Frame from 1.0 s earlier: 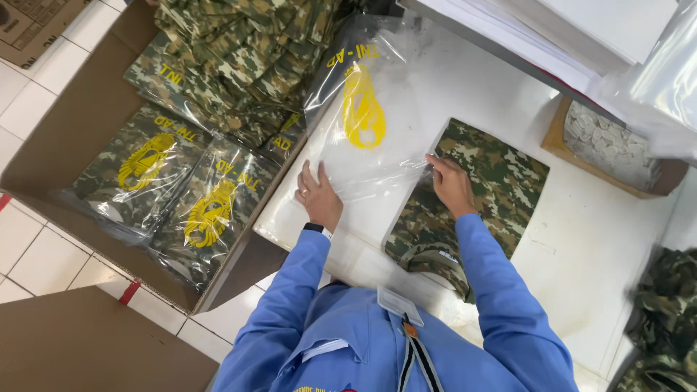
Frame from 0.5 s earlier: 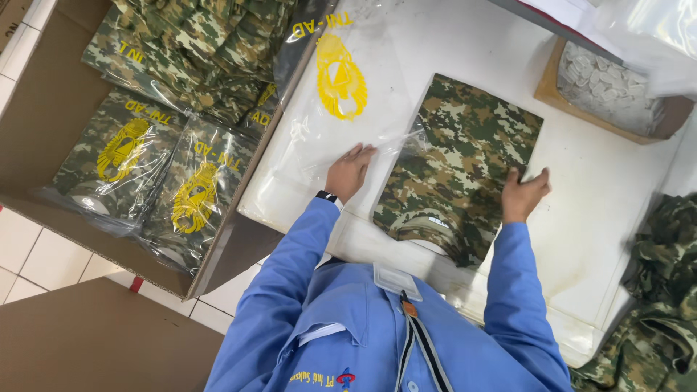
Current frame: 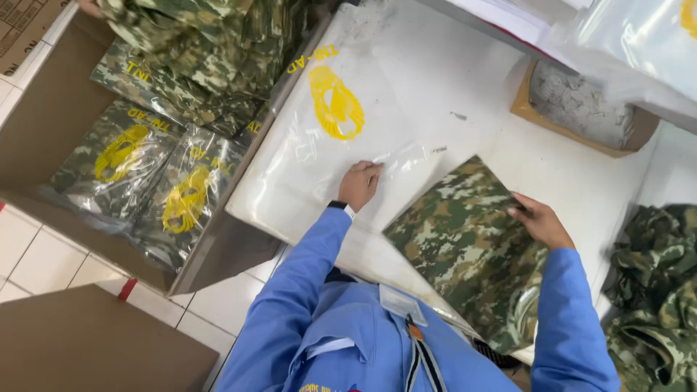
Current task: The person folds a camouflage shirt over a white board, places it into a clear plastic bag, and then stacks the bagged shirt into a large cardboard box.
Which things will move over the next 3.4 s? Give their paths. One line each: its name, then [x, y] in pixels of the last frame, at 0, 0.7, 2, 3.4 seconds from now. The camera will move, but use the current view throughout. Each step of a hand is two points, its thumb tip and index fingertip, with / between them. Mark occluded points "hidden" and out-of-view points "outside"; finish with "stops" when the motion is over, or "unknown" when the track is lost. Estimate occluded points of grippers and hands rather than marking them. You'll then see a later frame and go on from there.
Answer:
folded camouflage shirt: [474, 250] [427, 233] [433, 202] [381, 207]
clear plastic bag with yellow emblem: [343, 120] [345, 128] [336, 120] [392, 91]
left hand: [377, 181]/[385, 170] [390, 194]/[397, 180] [340, 209]/[339, 206] [337, 144]/[331, 140]
right hand: [512, 218]/[514, 199] [454, 195]/[454, 177] [358, 214]/[354, 204] [425, 171]/[450, 174]

